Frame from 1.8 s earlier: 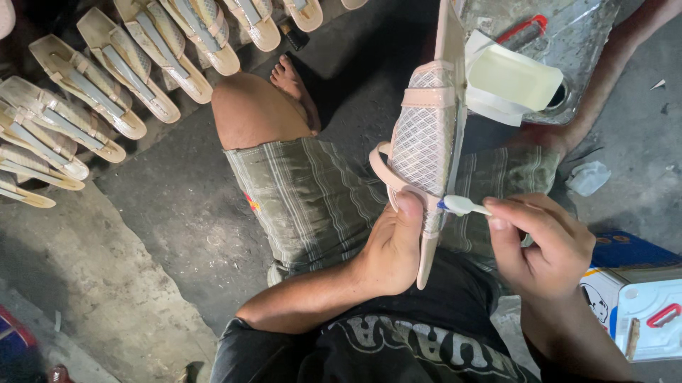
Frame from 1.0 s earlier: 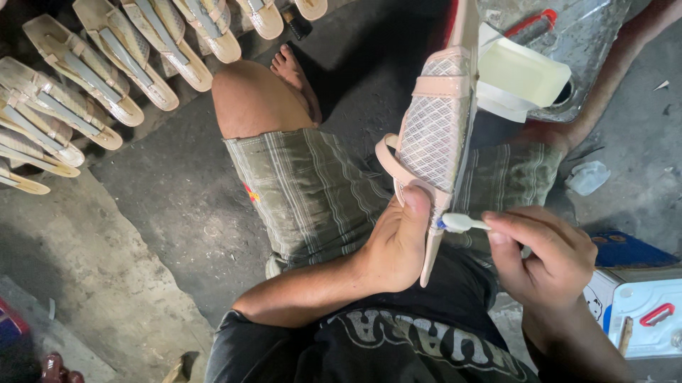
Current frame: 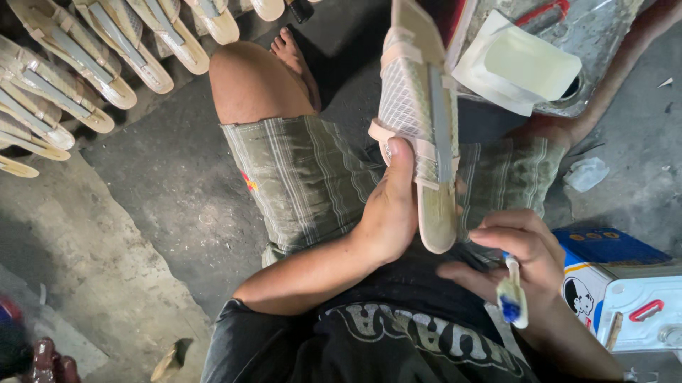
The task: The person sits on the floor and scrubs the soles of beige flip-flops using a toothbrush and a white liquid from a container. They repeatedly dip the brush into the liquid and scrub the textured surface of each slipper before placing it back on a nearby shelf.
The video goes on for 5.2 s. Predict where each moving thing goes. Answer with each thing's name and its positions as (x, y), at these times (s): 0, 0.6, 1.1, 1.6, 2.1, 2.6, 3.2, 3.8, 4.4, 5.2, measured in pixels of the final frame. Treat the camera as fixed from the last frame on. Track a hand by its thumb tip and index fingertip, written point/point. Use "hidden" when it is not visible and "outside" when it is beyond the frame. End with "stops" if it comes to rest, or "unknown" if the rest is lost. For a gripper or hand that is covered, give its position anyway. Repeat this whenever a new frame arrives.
beige sandal with mesh strap: (422, 119) (469, 143) (418, 150) (433, 136) (442, 144) (466, 195) (476, 237) (467, 249) (475, 255) (424, 193)
white and blue toothbrush: (511, 274) (569, 183) (591, 112) (508, 205) (487, 223) (509, 204) (528, 196) (529, 217) (531, 169) (576, 115)
left hand: (391, 148)/(452, 169) (459, 169)/(461, 108) (434, 178)/(403, 116) (430, 197)/(430, 193) (441, 204)/(446, 193) (466, 240)/(459, 168) (472, 269)/(469, 162) (464, 265)/(460, 146) (454, 265)/(464, 155) (399, 162)/(416, 161)
right hand: (443, 266)/(481, 232) (506, 185)/(542, 167) (545, 105)/(544, 93) (504, 212)/(500, 195) (483, 226)/(487, 216) (507, 205)/(514, 195) (528, 195)/(537, 186) (529, 210)/(537, 206) (532, 179)/(538, 167) (568, 118)/(567, 113)

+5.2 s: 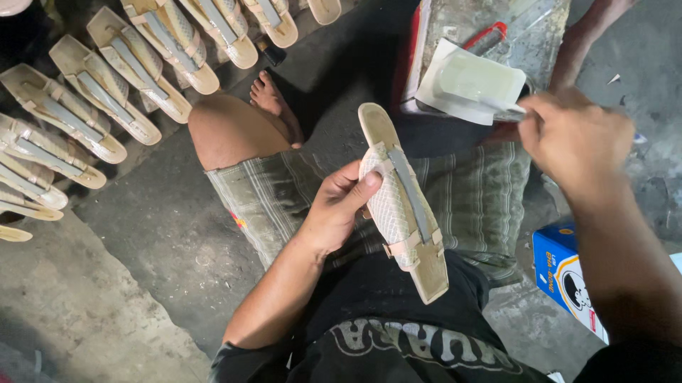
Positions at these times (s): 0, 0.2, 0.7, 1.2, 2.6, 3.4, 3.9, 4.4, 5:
beige sandal with mesh strap: (403, 204) (418, 215) (427, 224) (419, 237) (418, 189) (417, 186) (438, 220) (442, 173) (494, 170)
white and blue toothbrush: (538, 117) (517, 162) (476, 220) (500, 121) (469, 212) (483, 225) (486, 192) (552, 130) (620, 118)
left hand: (375, 178)/(392, 175) (392, 192)/(411, 182) (406, 205)/(425, 197) (394, 201)/(414, 207) (404, 191)/(411, 177) (405, 187)/(413, 174) (422, 209)/(432, 197) (434, 220)/(425, 177) (428, 240)/(442, 208)
right hand: (532, 121)/(531, 116) (519, 169)/(515, 151) (474, 220)/(473, 209) (503, 130)/(501, 123) (469, 213)/(472, 205) (484, 225)/(486, 216) (485, 192)/(486, 178) (523, 194)/(508, 157) (514, 189)/(546, 143)

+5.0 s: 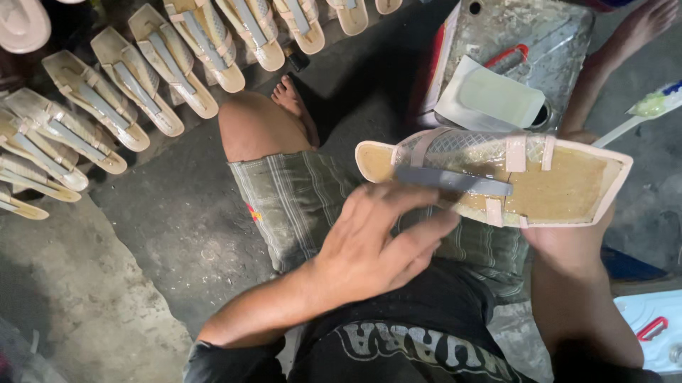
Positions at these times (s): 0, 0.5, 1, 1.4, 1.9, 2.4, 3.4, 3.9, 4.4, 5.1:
beige sandal with mesh strap: (496, 179) (327, 114) hidden hidden hidden hidden hidden hidden hidden hidden
white and blue toothbrush: (618, 131) (553, 178) (546, 157) (551, 167) (554, 172) (540, 169) (511, 194) (516, 144) (529, 114) (464, 204)
beige sandal with mesh strap: (21, 23) (21, 23) (21, 23) (21, 23) (21, 23) outside (518, 121) (394, 186) (398, 164) (423, 166)
left hand: (430, 244)/(444, 212) (316, 180)/(228, 111) unknown
right hand: (514, 197)/(546, 153) (552, 165)/(550, 157) (535, 148)/(543, 145) (535, 154)/(542, 158) (533, 161)/(534, 170) (515, 157)/(502, 153) (462, 218)/(477, 186) (504, 158)/(528, 142) (531, 128)/(529, 117) (468, 211)/(464, 197)

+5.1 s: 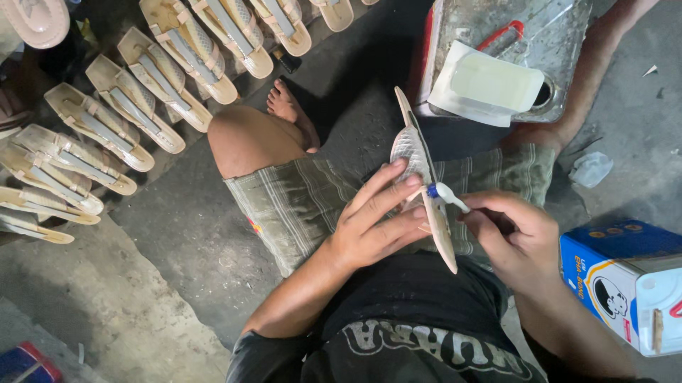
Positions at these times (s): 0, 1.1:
white and blue toothbrush: (469, 211) (482, 223)
beige sandal with mesh strap: (422, 176) (440, 212)
left hand: (433, 231)/(420, 208) (440, 259)/(427, 211)
right hand: (473, 218)/(468, 203) (480, 227)/(484, 216)

